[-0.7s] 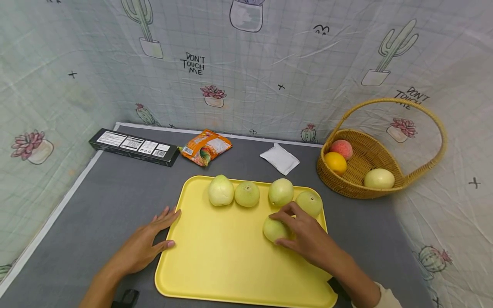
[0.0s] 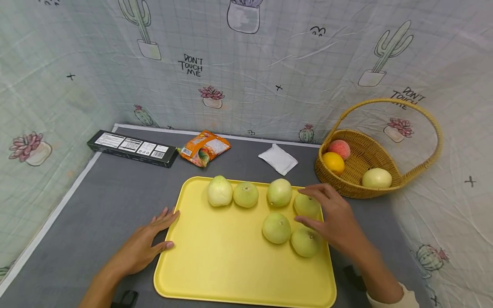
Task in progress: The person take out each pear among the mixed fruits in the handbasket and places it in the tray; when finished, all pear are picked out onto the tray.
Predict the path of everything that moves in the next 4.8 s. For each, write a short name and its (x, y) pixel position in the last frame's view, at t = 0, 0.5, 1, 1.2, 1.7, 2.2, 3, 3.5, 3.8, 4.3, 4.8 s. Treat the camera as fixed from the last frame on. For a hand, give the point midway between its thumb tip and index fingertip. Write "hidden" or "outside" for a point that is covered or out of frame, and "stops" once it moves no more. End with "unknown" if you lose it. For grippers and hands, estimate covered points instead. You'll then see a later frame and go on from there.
pale green pear: (377, 179) (377, 179) (377, 179) (375, 177) (365, 172) (358, 166) (343, 157) (313, 170) (293, 184) (263, 213) (245, 229)
right hand: (296, 206) (341, 174) (367, 164) (367, 163) (364, 166) (358, 164) (344, 155) (315, 170) (291, 184) (260, 212) (241, 230)

